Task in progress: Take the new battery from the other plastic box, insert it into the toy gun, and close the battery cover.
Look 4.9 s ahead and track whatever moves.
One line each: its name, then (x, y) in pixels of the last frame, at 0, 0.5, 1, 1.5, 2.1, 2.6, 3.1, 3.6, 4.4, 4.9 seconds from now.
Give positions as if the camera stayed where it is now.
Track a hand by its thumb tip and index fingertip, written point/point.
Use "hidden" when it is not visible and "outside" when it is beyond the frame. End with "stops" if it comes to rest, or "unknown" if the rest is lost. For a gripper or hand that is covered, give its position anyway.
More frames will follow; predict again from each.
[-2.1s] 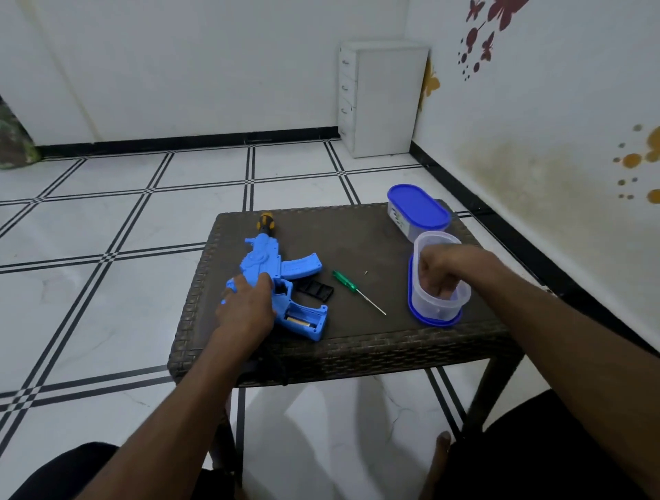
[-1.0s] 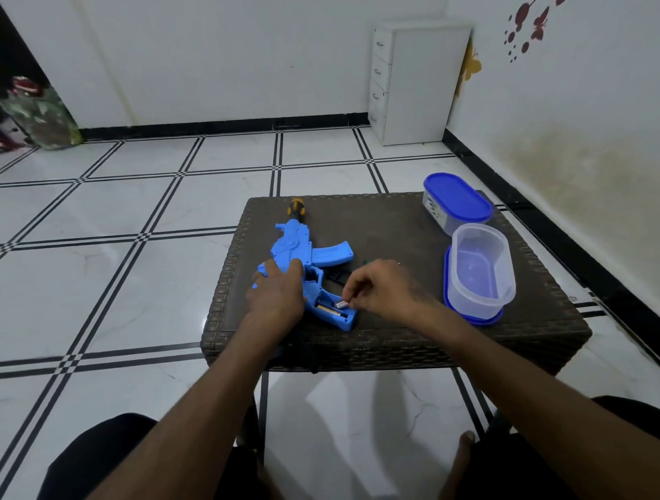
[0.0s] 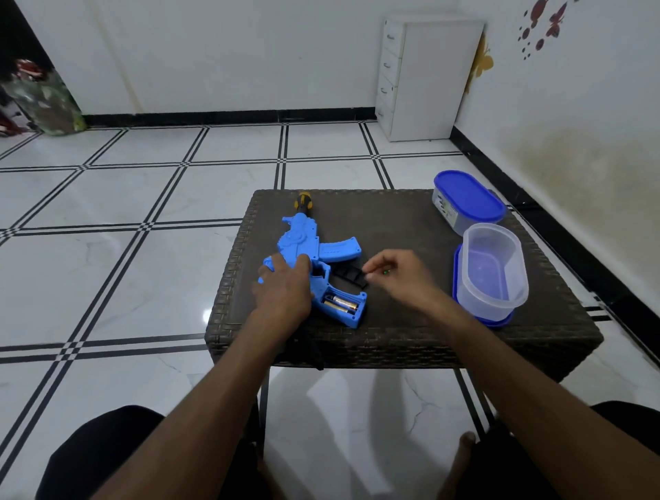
black battery cover: (351, 274) (346, 273) (356, 285) (354, 303) (350, 304) (344, 302) stops
right hand: (366, 278)/(364, 272) (353, 288)/(351, 275) (369, 280)/(361, 265) (365, 320)/(359, 299) (352, 323)/(347, 300) (361, 319)/(345, 299) (369, 318)/(348, 300) (396, 266)/(386, 253) (411, 262)/(412, 259) (401, 262)/(405, 258)

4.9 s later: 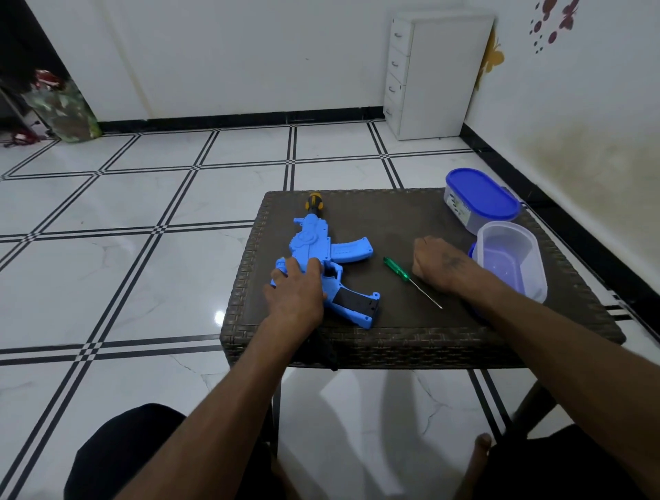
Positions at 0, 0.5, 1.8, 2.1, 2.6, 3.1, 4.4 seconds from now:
green-handled screwdriver: (408, 279) (408, 279) (408, 279) (408, 279) (408, 279) (408, 279) (391, 270)
right hand: (414, 262)/(418, 257) (409, 262)/(412, 258) (375, 306)/(367, 294) (374, 307)/(375, 297) (376, 309)/(377, 301) (385, 292)/(383, 287) (382, 254)/(381, 239)

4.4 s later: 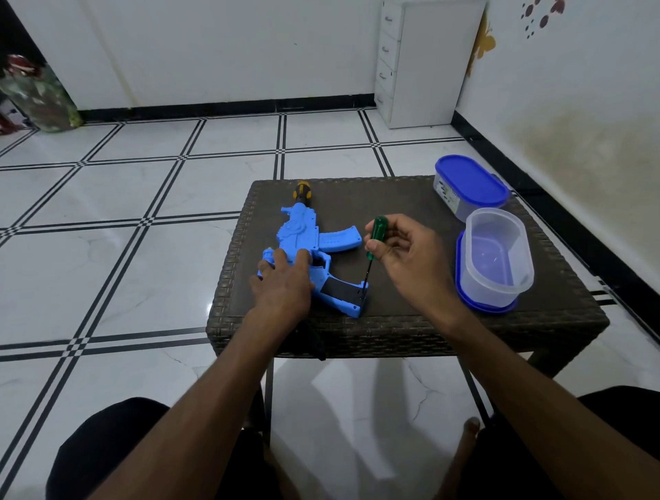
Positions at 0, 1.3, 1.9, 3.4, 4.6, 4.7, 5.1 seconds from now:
green-handled screwdriver: (371, 256) (371, 261) (364, 260) (365, 260) (364, 262) (364, 263) (400, 242)
left hand: (310, 281)/(305, 259) (312, 280)/(306, 259) (311, 281)/(305, 258) (311, 281)/(305, 259) (310, 282)/(305, 258) (312, 283)/(306, 258) (311, 301)/(312, 252)
right hand: (369, 242)/(368, 227) (350, 240)/(344, 237) (360, 241)/(339, 225) (342, 252)/(348, 254) (350, 253)/(350, 246) (351, 250)/(350, 243) (397, 226)/(391, 223)

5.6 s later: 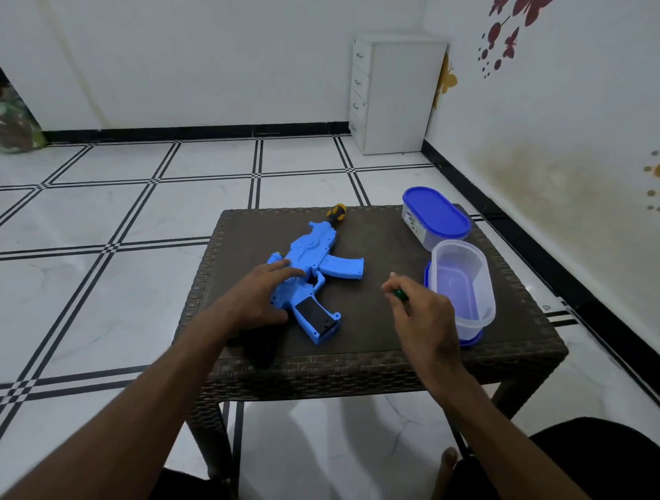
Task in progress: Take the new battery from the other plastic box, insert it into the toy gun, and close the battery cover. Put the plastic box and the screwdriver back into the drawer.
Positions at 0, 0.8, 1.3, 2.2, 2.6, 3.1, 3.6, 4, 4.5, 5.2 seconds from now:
black battery cover: (316, 315) (300, 315) stops
green-handled screwdriver: (399, 294) (378, 289) (436, 312) stops
clear plastic box: (462, 288) (462, 288) (461, 290) (408, 285) (433, 296) (437, 307) (436, 301) (433, 300) (437, 305) (440, 311)
blue oval lid: (464, 337) (464, 337) (464, 337) (452, 307) (500, 295) (446, 282) (443, 287) (440, 286) (443, 291) (446, 297)
left hand: (285, 315)/(304, 271) (285, 302)/(300, 260) (435, 269)/(423, 291) (391, 289)/(382, 269) (422, 307)/(405, 290) (411, 265)/(416, 286) (418, 256)/(417, 256) (416, 260)/(412, 262) (417, 259)/(414, 257) (420, 257)/(412, 266)
right hand: (389, 296)/(385, 285) (376, 312)/(375, 302) (505, 254)/(492, 237) (458, 316)/(479, 308) (489, 283)/(495, 283) (422, 301)/(437, 270) (424, 303)/(435, 269) (421, 306)/(433, 282) (452, 245)/(446, 265) (453, 253)/(448, 275)

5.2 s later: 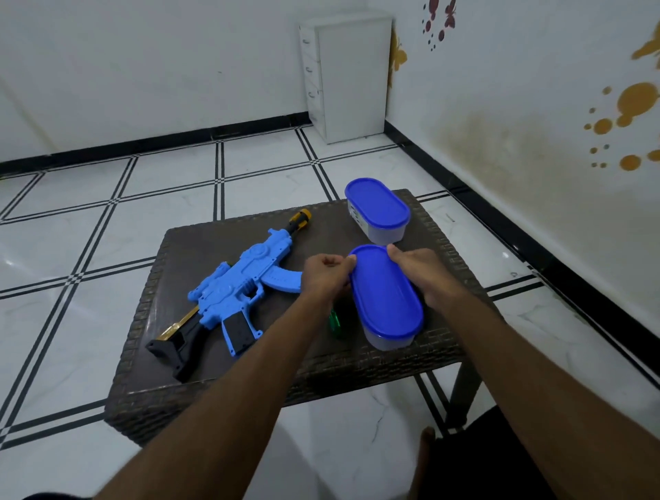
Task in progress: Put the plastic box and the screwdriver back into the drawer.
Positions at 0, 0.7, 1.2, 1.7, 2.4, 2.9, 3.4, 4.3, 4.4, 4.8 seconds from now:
green-handled screwdriver: (334, 319) (334, 319) (315, 315) (336, 315) (271, 312) (203, 422) (201, 298) (62, 34) outside hidden
clear plastic box: (386, 303) (386, 302) (387, 301) (386, 300) (364, 293) (332, 278) (293, 261) (203, 166) (149, 114) outside
blue oval lid: (385, 291) (385, 296) (385, 298) (384, 296) (358, 294) (318, 292) (278, 253) (188, 130) (125, 65) outside
labelled plastic box with blue lid: (377, 208) (377, 208) (377, 208) (377, 208) (377, 208) (377, 208) (377, 208) (334, 186) (311, 133) outside
left hand: (356, 255)/(351, 263) (378, 315)/(362, 309) (353, 298)/(350, 316) (343, 317)/(329, 308) (297, 298)/(309, 306) (240, 289)/(257, 303) (287, 249)/(286, 265) (189, 136)/(188, 203) (142, 96)/(132, 146) outside
right hand: (388, 246)/(388, 267) (401, 312)/(402, 303) (404, 305)/(406, 304) (405, 294)/(410, 309) (384, 292)/(380, 299) (354, 282)/(349, 285) (356, 216)/(356, 231) (324, 178)/(366, 176) (301, 119)/(343, 126) outside

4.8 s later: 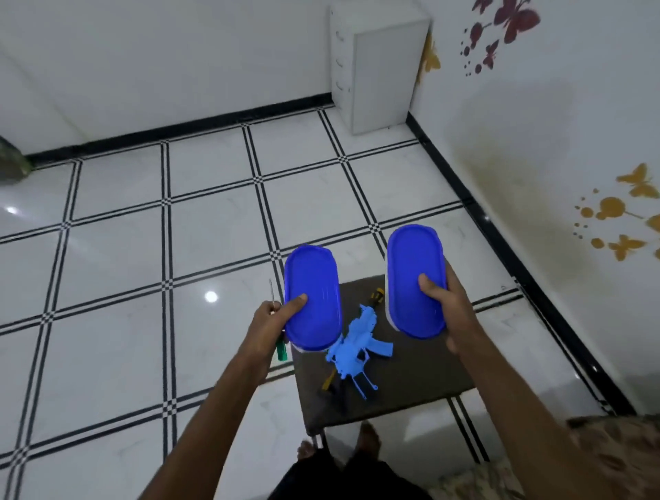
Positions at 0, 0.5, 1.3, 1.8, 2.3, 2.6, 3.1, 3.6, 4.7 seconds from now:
green-handled screwdriver: (276, 322) (180, 273) (92, 147) (140, 47) outside outside (285, 26) (294, 42) (284, 33)
clear plastic box: (312, 302) (217, 255) (121, 134) (162, 39) outside outside (297, 28) (304, 45) (295, 37)
blue oval lid: (312, 297) (217, 252) (121, 133) (162, 38) outside outside (297, 28) (304, 45) (295, 37)
labelled plastic box with blue lid: (416, 281) (302, 254) (194, 145) (216, 50) (253, 7) (286, 13) (318, 53) (326, 73) (282, 62)
white drawer with metal handle: (341, 62) (341, 62) (341, 62) (341, 62) (341, 62) (341, 62) (341, 62) (340, 64) (297, 60)
left hand: (307, 298)/(293, 312) (202, 250)/(210, 268) (107, 125)/(119, 148) (153, 26)/(158, 52) outside/(216, 4) outside (296, 24)/(292, 31) (302, 37)/(301, 50) (292, 33)/(289, 37)
right hand: (419, 276)/(423, 256) (299, 233)/(315, 228) (189, 128)/(203, 130) (214, 25)/(222, 43) outside/(256, 11) outside/(290, 13) (319, 42)/(326, 53) (324, 65)/(340, 67) (285, 59)/(291, 68)

